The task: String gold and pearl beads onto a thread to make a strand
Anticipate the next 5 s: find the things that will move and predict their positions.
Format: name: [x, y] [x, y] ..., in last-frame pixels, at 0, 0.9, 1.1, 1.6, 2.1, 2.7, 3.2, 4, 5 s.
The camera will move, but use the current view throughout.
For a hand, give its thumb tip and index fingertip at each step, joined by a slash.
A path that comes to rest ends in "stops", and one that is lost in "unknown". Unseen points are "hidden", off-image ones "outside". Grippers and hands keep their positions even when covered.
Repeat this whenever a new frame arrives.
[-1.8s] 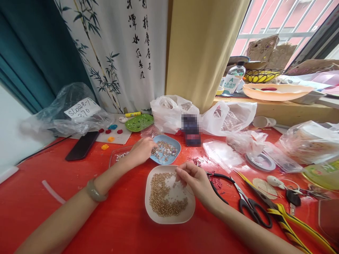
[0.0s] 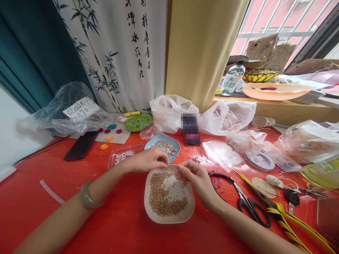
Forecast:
thread strung with gold and pearl beads: [198, 160] [197, 160] [197, 159] [194, 167] [197, 169] [195, 171] [192, 173] [194, 165] [197, 167]
left hand: [165, 165]/[167, 167] [156, 171]/[166, 179] [163, 189]/[170, 191] [163, 192]/[164, 196] [160, 192]/[161, 196] [161, 184]/[167, 189] [154, 144]/[157, 145] [156, 150]/[169, 149] [165, 150]/[166, 151]
right hand: [179, 165]/[181, 175] [178, 165]/[180, 175] [176, 168]/[177, 173] [192, 154]/[187, 150] [195, 156]/[195, 161] [191, 159]/[191, 163] [184, 163]/[184, 170] [168, 191]/[168, 198] [171, 192]/[168, 196]

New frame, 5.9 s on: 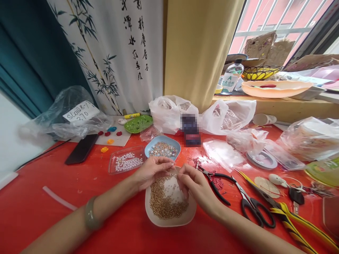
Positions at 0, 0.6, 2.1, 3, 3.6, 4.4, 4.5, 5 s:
thread strung with gold and pearl beads: [197, 164] [197, 164] [193, 176] [193, 170] [198, 161] stops
left hand: [173, 164]/[174, 163] [175, 167]/[173, 166] [176, 164]/[172, 168] [159, 154]/[158, 154] [164, 190]/[169, 195] [171, 181]/[172, 183] [172, 174]/[172, 176] [173, 170]/[172, 169]
right hand: [179, 176]/[183, 182] [179, 177]/[182, 182] [179, 174]/[177, 179] [196, 152]/[194, 157] [174, 173]/[179, 176] [175, 172]/[176, 180] [175, 172]/[176, 182] [176, 179]/[178, 187]

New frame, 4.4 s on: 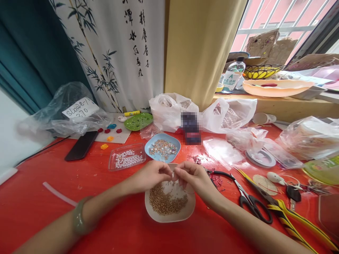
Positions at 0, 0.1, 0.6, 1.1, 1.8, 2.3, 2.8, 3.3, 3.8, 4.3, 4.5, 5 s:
thread strung with gold and pearl beads: [198, 159] [197, 159] [197, 160] [197, 160] [197, 160] [197, 160] [197, 159] [196, 178] [205, 150] [209, 154] stops
left hand: [171, 177]/[172, 180] [172, 171]/[172, 173] [173, 167]/[172, 166] [174, 168]/[173, 169] [174, 170]/[173, 169] [173, 169]/[172, 168] [175, 168]/[171, 171] [178, 165]/[174, 167] [151, 148]/[154, 149] [148, 146]/[151, 146] [148, 146]/[151, 146] [158, 163]/[159, 164]
right hand: [175, 169]/[176, 177] [175, 169]/[176, 178] [176, 176]/[178, 184] [176, 177]/[179, 184] [176, 176]/[179, 184] [172, 174]/[176, 183] [175, 173]/[171, 173] [185, 172]/[183, 176] [212, 137]/[208, 141] [214, 145]/[213, 150] [213, 140]/[212, 146] [212, 139]/[209, 144]

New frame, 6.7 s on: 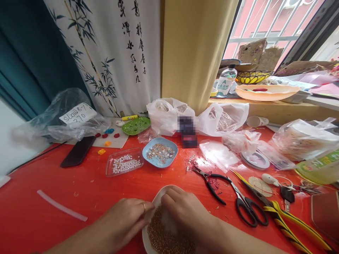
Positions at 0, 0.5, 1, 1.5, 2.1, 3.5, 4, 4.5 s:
cream square bowl of gold beads: [171, 223] [179, 217] [178, 214] [171, 198] stops
thread strung with gold and pearl beads: [191, 164] [191, 164] [191, 164] [191, 164] [184, 151] [189, 152] stops
left hand: [150, 219]/[156, 220] [154, 221]/[159, 211] [149, 159]/[150, 161] [130, 152]/[132, 153] [128, 158]/[131, 157] [169, 168]/[167, 167] [170, 171]/[167, 169] [170, 172]/[167, 169]
right hand: [167, 208]/[166, 209] [169, 198]/[170, 202] [171, 194]/[170, 199] [168, 178]/[167, 183] [172, 177]/[169, 182] [175, 175]/[177, 183] [177, 179]/[180, 185] [178, 181]/[179, 186]

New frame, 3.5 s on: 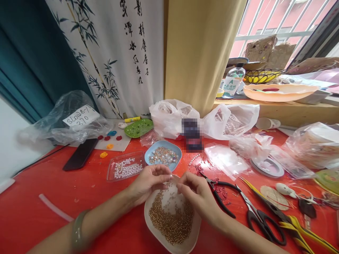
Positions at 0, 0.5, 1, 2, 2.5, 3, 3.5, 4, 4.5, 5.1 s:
thread strung with gold and pearl beads: [195, 159] [195, 160] [197, 159] [197, 159] [197, 159] [196, 159] [197, 158] [195, 162] [204, 174] [200, 168]
left hand: [173, 177]/[170, 174] [174, 179]/[171, 177] [174, 181]/[170, 177] [175, 183]/[172, 180] [174, 184]/[172, 180] [175, 185]/[172, 179] [174, 181]/[176, 182] [147, 146]/[147, 149] [147, 146]/[146, 148] [151, 150]/[150, 153]
right hand: [179, 185]/[181, 193] [182, 189]/[184, 196] [182, 191]/[184, 197] [184, 192]/[184, 197] [184, 192]/[184, 197] [177, 187]/[177, 194] [173, 188]/[171, 180] [192, 163]/[191, 166] [195, 163]/[191, 169] [209, 167]/[209, 172]

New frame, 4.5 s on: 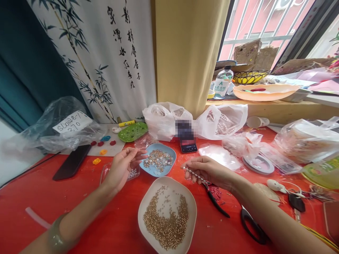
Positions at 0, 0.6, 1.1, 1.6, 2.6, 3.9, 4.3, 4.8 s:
left hand: [140, 150]/[139, 152] [144, 154]/[143, 156] [163, 183]/[165, 185] [150, 163]/[151, 172] [155, 157]/[157, 159] [160, 156]/[163, 157] [162, 155]/[166, 155] [165, 156]/[166, 157]
right hand: [187, 164]/[184, 170] [202, 167]/[202, 172] [171, 185]/[164, 181] [170, 188]/[169, 195] [173, 178]/[173, 184] [176, 173]/[177, 180] stops

